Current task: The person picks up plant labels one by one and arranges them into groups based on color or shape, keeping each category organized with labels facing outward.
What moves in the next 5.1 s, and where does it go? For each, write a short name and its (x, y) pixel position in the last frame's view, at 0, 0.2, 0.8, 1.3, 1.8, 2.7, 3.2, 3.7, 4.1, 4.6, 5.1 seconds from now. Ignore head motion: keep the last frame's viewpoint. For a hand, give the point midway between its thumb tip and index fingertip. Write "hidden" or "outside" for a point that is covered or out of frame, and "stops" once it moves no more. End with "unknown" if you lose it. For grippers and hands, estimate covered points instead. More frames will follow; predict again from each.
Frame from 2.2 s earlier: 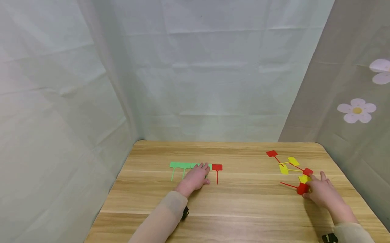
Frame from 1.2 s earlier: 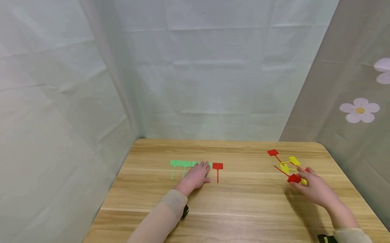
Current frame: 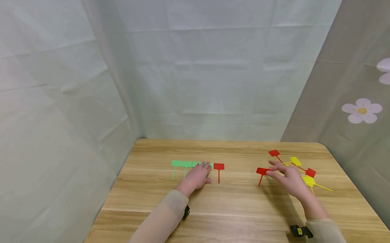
red T-shaped plant label: (263, 172) (255, 171) (244, 168) (238, 165) (232, 165) (230, 167) stops
right hand: (261, 174) (253, 172) (242, 169) (235, 166) (228, 164) (228, 167) stops

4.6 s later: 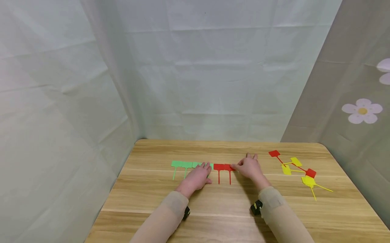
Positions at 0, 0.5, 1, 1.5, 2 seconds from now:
right hand: (228, 169) (228, 169) (233, 166) (248, 164) (258, 167)

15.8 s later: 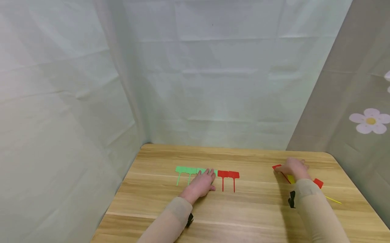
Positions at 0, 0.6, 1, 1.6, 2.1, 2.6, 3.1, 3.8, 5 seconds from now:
red T-shaped plant label: (277, 167) (278, 169) (280, 169) (280, 169) (270, 172) (247, 177) stops
right hand: (276, 169) (273, 172) (284, 182) (284, 185) (271, 188) (248, 193) (248, 193) (246, 193) (241, 193)

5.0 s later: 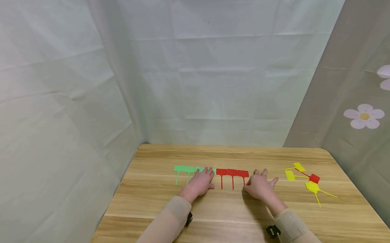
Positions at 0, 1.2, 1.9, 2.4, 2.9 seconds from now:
right hand: (240, 190) (249, 186) (276, 184) (316, 179) (313, 179)

